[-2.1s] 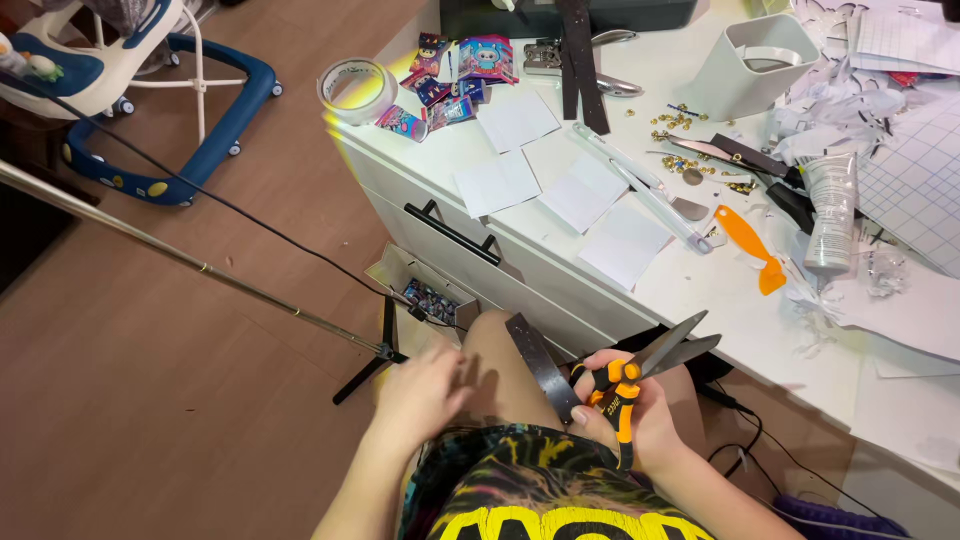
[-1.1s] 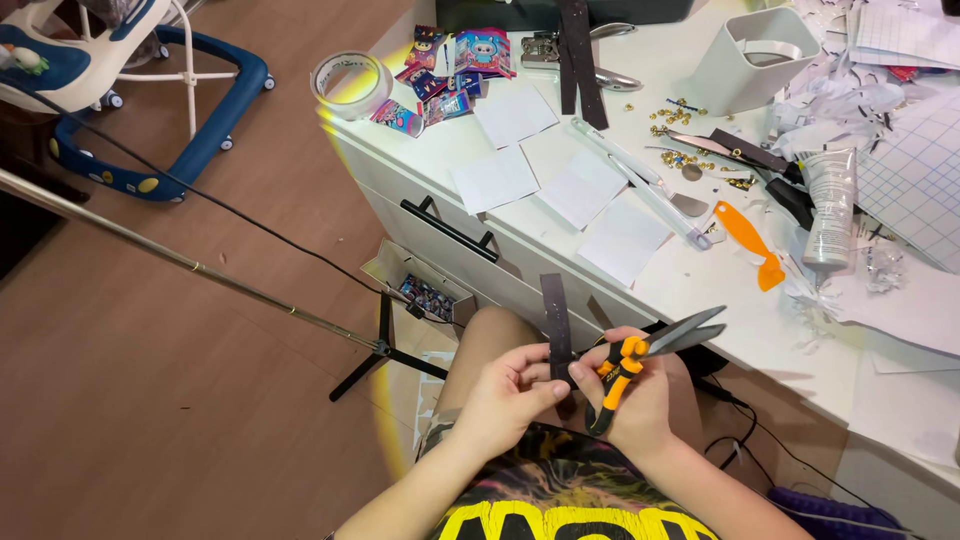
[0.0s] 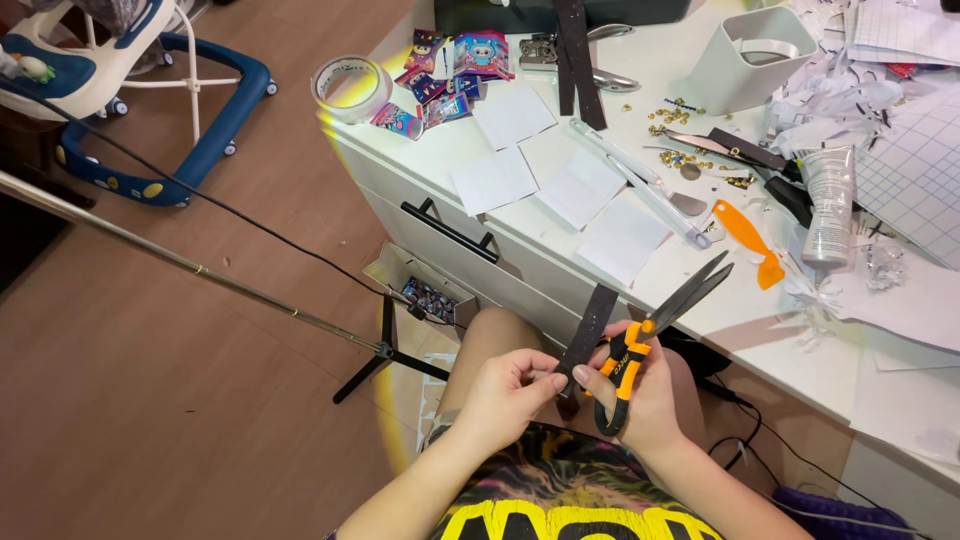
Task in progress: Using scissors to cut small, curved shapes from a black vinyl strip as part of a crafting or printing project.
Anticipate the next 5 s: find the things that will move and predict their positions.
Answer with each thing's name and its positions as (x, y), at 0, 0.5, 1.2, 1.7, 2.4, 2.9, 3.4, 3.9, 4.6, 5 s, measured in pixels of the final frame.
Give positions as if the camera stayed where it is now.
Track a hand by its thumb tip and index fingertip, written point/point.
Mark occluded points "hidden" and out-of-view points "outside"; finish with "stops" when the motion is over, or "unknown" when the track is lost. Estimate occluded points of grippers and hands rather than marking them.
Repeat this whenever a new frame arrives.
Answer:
orange and black scissors: (642, 333) (591, 396) (678, 383) (685, 381) (696, 372) (738, 375) (756, 378) (862, 407) (758, 393) (765, 367)
black vinyl strip: (586, 339) (547, 270) (707, 331) (716, 328) (732, 309) (736, 310) (744, 308) (748, 396) (654, 394) (653, 387)
creased black vinyl rectangle: hidden hidden hidden hidden hidden (698, 285) (680, 281) stops
left hand: (565, 379)/(562, 375) (518, 317)/(522, 295) (662, 338)/(686, 271) (674, 337)/(689, 253) (686, 324)/(687, 274) (701, 299)/(712, 265) (709, 331)/(722, 316) (716, 395)/(718, 398) (639, 403)/(628, 382) (630, 395)/(624, 357)
right hand: (579, 370)/(606, 338) (585, 454)/(565, 380) (669, 440)/(649, 390) (675, 433)/(662, 400) (674, 413)/(675, 397) (738, 434)/(693, 384) (742, 434)/(705, 385) (778, 413)/(805, 383) (663, 396)/(707, 370) (672, 386)/(709, 357)

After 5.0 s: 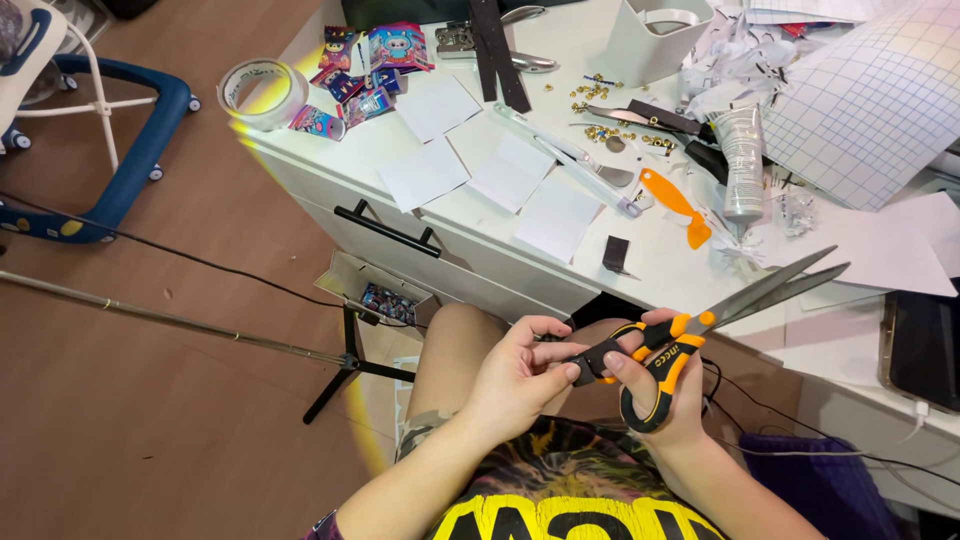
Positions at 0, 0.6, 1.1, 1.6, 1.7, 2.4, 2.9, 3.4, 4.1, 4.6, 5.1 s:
orange and black scissors: (694, 326) (683, 325) (669, 317) (572, 385) (577, 383) (660, 347) (671, 343) (665, 342) (661, 340) (668, 338) (602, 395)
black vinyl strip: (597, 360) (590, 355) (590, 345) (547, 300) (561, 302) (665, 293) (671, 294) (670, 293) (666, 290) (657, 280) (517, 303)
left hand: (576, 371)/(567, 335) (571, 358)/(559, 331) (572, 360)/(570, 342) (530, 313)/(527, 308) (545, 313)/(541, 311) (650, 297)/(650, 299) (658, 296)/(656, 298) (659, 297)/(651, 299) (656, 294)/(663, 297) (658, 287)/(668, 273) (521, 316)/(513, 288)
right hand: (614, 357)/(645, 323) (605, 358)/(634, 323) (581, 353)/(620, 315) (566, 450)/(549, 374) (572, 446)/(554, 375) (650, 400)/(625, 348) (663, 397)/(634, 348) (660, 393)/(630, 342) (637, 379)/(632, 339) (662, 381)/(630, 348) (644, 450)/(573, 418)

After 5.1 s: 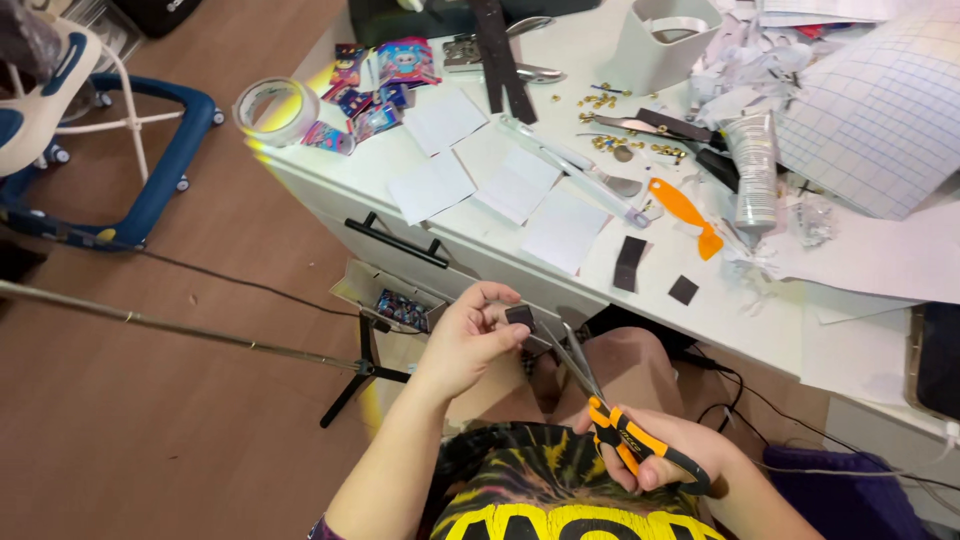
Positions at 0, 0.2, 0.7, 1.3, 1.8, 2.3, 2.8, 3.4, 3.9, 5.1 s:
orange and black scissors: (605, 411) (578, 414) (559, 418) (551, 418) (552, 419) (543, 406) (535, 396) (537, 392) (545, 389) (556, 389)
black vinyl strip: (519, 316) (495, 334) (472, 334) (467, 337) (478, 350) (486, 341) (497, 331) (510, 341) (511, 343) (528, 364)
left hand: (524, 330)/(516, 302) (491, 333)/(504, 318) (471, 336)/(477, 320) (464, 340)/(469, 324) (479, 368)/(491, 327) (484, 351)/(490, 325) (494, 329)/(487, 320) (507, 339)/(498, 337) (510, 340)/(501, 337) (519, 354)/(506, 352)
right hand: (645, 469)/(576, 432) (618, 466)/(554, 440) (596, 471)/(544, 447) (590, 467)/(535, 448) (596, 461)/(545, 453) (552, 464)/(536, 431) (536, 462)/(515, 396) (523, 461)/(517, 387) (530, 440)/(527, 383) (543, 411)/(547, 368)

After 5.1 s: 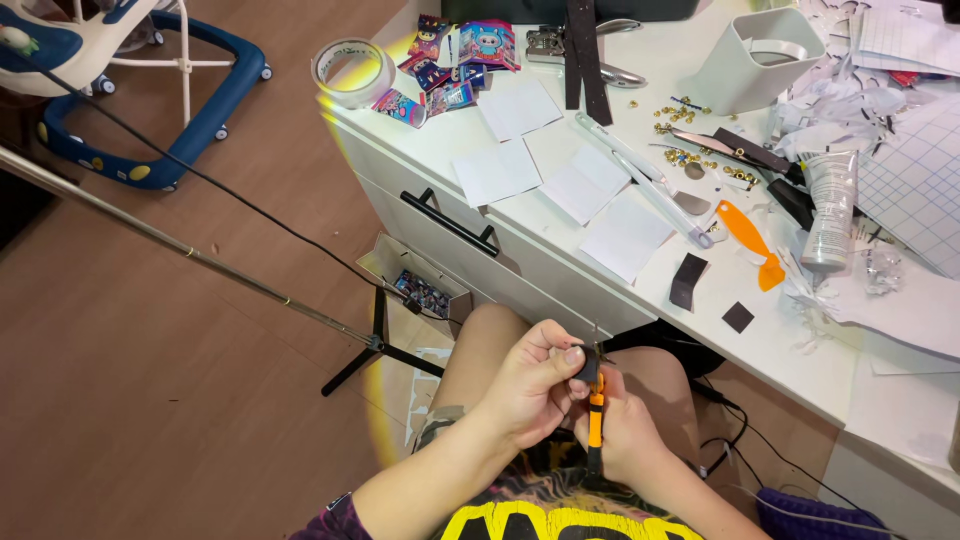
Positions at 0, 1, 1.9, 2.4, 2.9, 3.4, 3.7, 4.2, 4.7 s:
orange and black scissors: (595, 395) (633, 368) (570, 390) (573, 394) (570, 391) (570, 392) (571, 394) (575, 394) (584, 377)
black vinyl strip: (586, 364) (582, 393) (554, 335) (557, 338) (549, 336) (552, 345) (555, 346) (565, 352) (557, 323)
left hand: (578, 354)/(564, 349) (580, 411)/(578, 397) (555, 336)/(542, 340) (557, 342)/(541, 346) (551, 341)/(540, 342) (549, 334)/(543, 337) (551, 333)/(547, 336) (562, 337)/(559, 332) (552, 315)/(547, 310)
right hand: (579, 414)/(588, 373) (593, 394)/(599, 351) (552, 452)/(549, 363) (557, 455)/(548, 383) (549, 436)/(549, 397) (548, 444)/(556, 415) (546, 439)/(556, 419) (551, 426)/(555, 394) (552, 403)/(566, 377)

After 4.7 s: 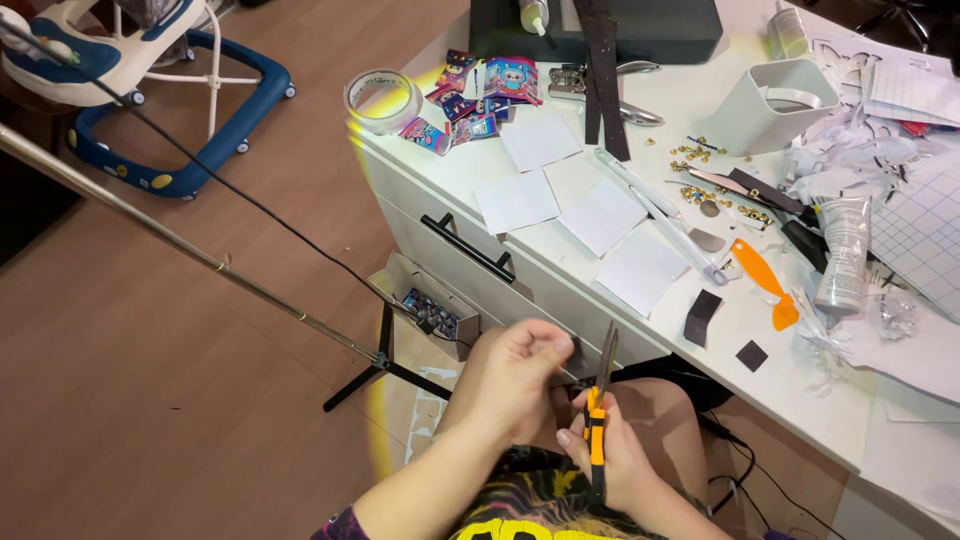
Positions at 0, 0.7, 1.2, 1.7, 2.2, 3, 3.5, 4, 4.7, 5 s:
orange and black scissors: (595, 408) (640, 412) (684, 412) (722, 432) (684, 426) (616, 439) (624, 437) (607, 454) (676, 411) (669, 411)
black vinyl strip: (573, 354) (499, 156) (490, 158) stops
creased black vinyl rectangle: (701, 318) (701, 318) (701, 318) (704, 328) (656, 321) (577, 310) (587, 344) (582, 370) (597, 414) (599, 414)
left hand: (568, 345)/(563, 340) (492, 140)/(496, 159) (610, 237)/(625, 243) (692, 365)/(707, 323) (649, 314)/(644, 295) (565, 301)/(551, 299) (580, 340)/(563, 333) (576, 365)/(569, 335) (589, 413)/(587, 404) (594, 427)/(600, 404)
right hand: (563, 433)/(577, 407) (600, 436)/(614, 408) (634, 425)/(651, 398) (665, 435)/(686, 414) (634, 456)/(643, 415) (644, 510)/(575, 458) (669, 509)/(585, 466) (603, 453)/(579, 467) (623, 448)/(635, 406) (610, 424)/(638, 403)

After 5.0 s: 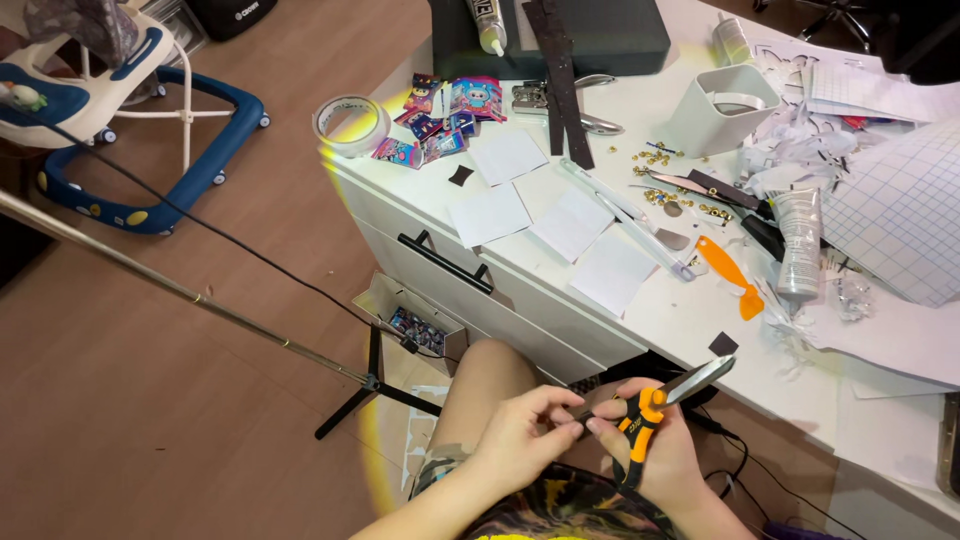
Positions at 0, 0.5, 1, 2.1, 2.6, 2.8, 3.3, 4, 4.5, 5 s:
orange and black scissors: (650, 407) (611, 401) (570, 429) (575, 433) (575, 432) (577, 434) (584, 433) (654, 414) (635, 391) (563, 428)
creased black vinyl rectangle: (583, 415) (552, 386) (541, 363) (551, 374) (555, 376) (562, 379) (570, 386) (586, 398) (584, 417) (534, 361)
left hand: (579, 428)/(583, 406) (544, 383)/(542, 379) (537, 359)/(534, 355) (548, 369)/(545, 366) (552, 371)/(548, 367) (557, 373)/(552, 370) (566, 379)/(560, 375) (581, 399)/(576, 387) (575, 415)/(576, 408) (528, 356)/(528, 344)
right hand: (594, 425)/(619, 401) (573, 436)/(584, 397) (564, 489)/(543, 418) (555, 479)/(571, 463) (553, 475)/(555, 445) (555, 469)/(556, 442) (557, 458)/(559, 420) (588, 436)/(620, 399) (590, 413)/(604, 378) (557, 492)/(533, 430)

